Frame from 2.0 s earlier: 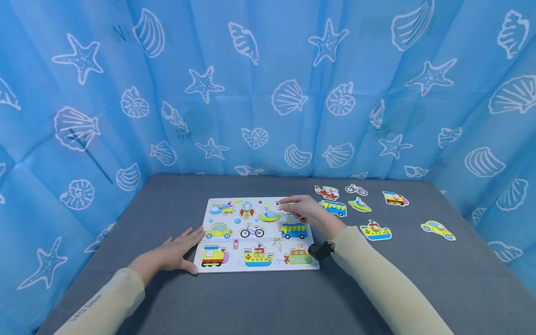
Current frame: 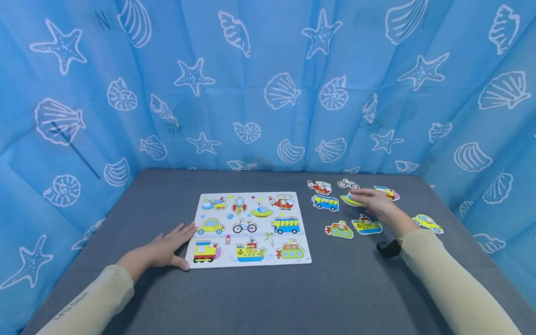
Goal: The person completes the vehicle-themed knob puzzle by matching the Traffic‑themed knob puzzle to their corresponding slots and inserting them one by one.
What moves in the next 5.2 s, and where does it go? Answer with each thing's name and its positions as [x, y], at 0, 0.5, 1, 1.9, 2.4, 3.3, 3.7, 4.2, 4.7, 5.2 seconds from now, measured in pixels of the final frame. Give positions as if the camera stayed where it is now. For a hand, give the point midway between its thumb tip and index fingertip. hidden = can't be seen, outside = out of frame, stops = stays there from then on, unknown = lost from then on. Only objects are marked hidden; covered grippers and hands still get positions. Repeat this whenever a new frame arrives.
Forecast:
yellow and blue UFO puzzle piece: [352, 200] [352, 200] [352, 200] [353, 202] [353, 201] [333, 199] [321, 200] [308, 202] [296, 203] [284, 204]
right hand: [355, 194] [365, 192] [360, 195] [357, 202] [358, 201] [339, 198] [327, 200] [312, 201] [301, 202] [290, 203]

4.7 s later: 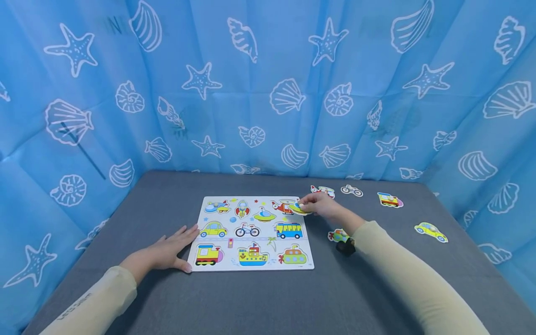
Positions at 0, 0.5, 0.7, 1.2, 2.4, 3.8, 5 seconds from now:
yellow and blue UFO puzzle piece: [299, 207] [287, 209] [283, 210] [274, 214] [263, 215] stops
right hand: [304, 207] [294, 208] [291, 208] [281, 213] [268, 215] [308, 213] [335, 190]

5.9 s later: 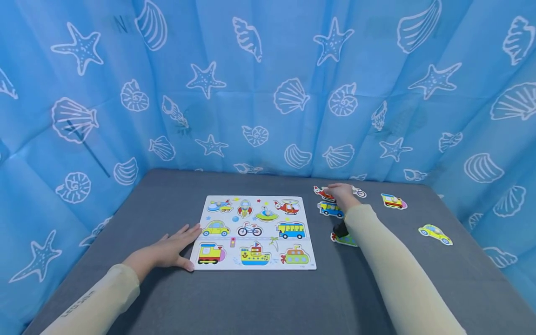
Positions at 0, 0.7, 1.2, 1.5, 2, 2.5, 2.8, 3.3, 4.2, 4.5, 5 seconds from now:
red helicopter puzzle piece: [326, 194] [325, 193] [324, 191] [322, 189] [319, 193] [310, 199] [305, 203] [297, 205] [287, 206] stops
right hand: [333, 189] [331, 190] [330, 190] [328, 188] [325, 191] [316, 197] [310, 201] [303, 203] [290, 205] stops

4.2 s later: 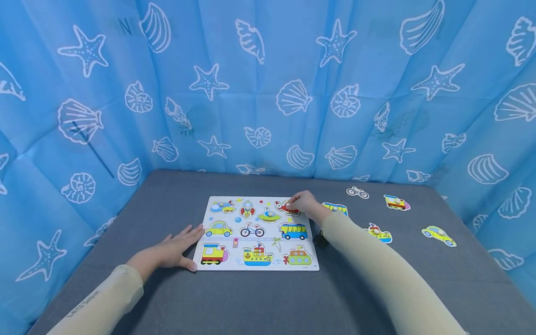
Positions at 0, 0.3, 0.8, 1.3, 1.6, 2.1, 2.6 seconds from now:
right hand: [293, 206] [294, 207] [294, 207] [295, 207] [313, 197] [350, 203] [374, 210]

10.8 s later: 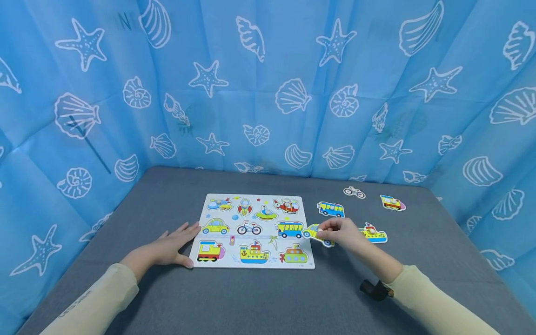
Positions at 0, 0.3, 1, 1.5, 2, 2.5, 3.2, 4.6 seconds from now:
yellow car puzzle piece: [318, 234] [311, 235] [291, 234] [281, 233] [263, 234] [244, 233] [225, 229] [216, 226]
right hand: [321, 232] [315, 234] [297, 233] [285, 233] [269, 233] [249, 231] [231, 227] [220, 225]

